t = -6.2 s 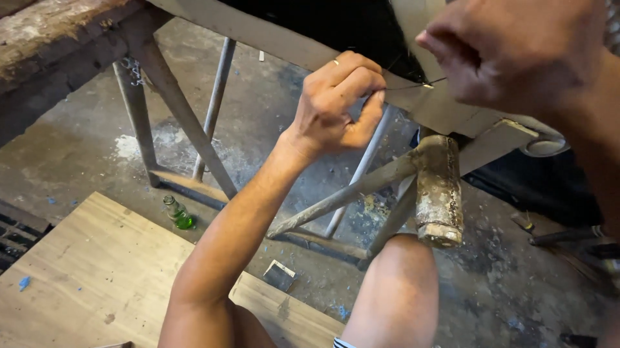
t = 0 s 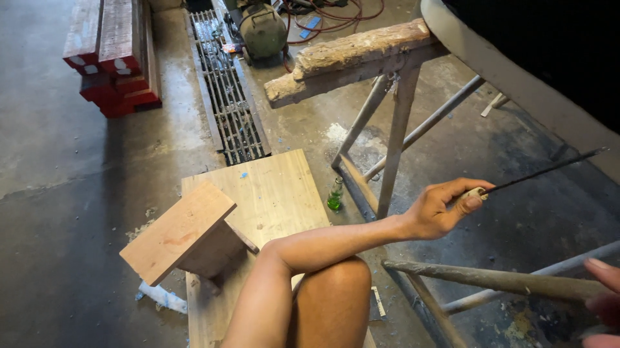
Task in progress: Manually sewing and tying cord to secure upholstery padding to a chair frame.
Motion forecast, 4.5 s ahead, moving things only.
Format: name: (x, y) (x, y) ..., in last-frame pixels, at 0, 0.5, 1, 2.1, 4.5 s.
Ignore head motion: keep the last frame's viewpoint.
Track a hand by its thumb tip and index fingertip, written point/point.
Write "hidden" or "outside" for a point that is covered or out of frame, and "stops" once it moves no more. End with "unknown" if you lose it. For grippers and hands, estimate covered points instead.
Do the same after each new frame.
long metal awl with pale handle: (535, 175) (488, 193) (596, 179) outside (537, 169)
left hand: (477, 202)/(490, 188) (474, 204)/(483, 200) (509, 201)/(518, 192) (515, 202)/(527, 179) (524, 180)/(538, 179)

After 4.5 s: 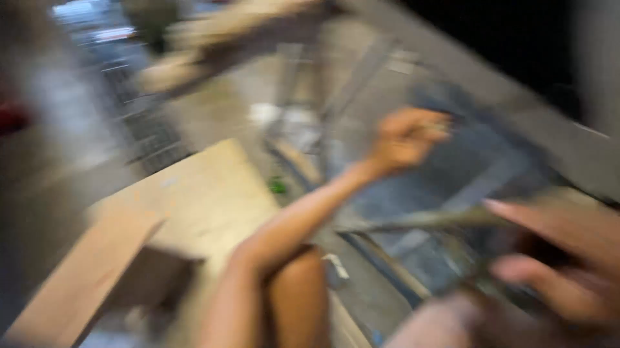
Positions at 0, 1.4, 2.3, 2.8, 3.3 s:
long metal awl with pale handle: (442, 126) (525, 110) (302, 216) (245, 250) hidden
left hand: (435, 134)/(445, 130) (452, 127)/(470, 148) (293, 229)/(287, 224) (285, 214)/(283, 209) (612, 115)/outside
right hand: (507, 277)/(490, 211) (522, 273)/(496, 207) unknown

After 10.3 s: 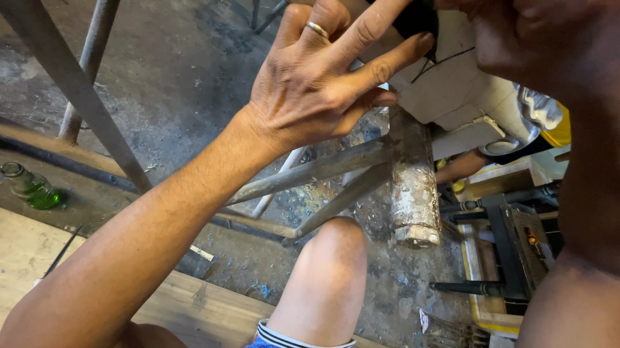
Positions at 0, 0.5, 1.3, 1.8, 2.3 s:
black sewing cord: (436, 62) (434, 62) (429, 40) (461, 76) (429, 95)
left hand: (401, 87)/(424, 38) (397, 94)/(413, 45) outside/(362, 1) outside (421, 38)/(447, 25)

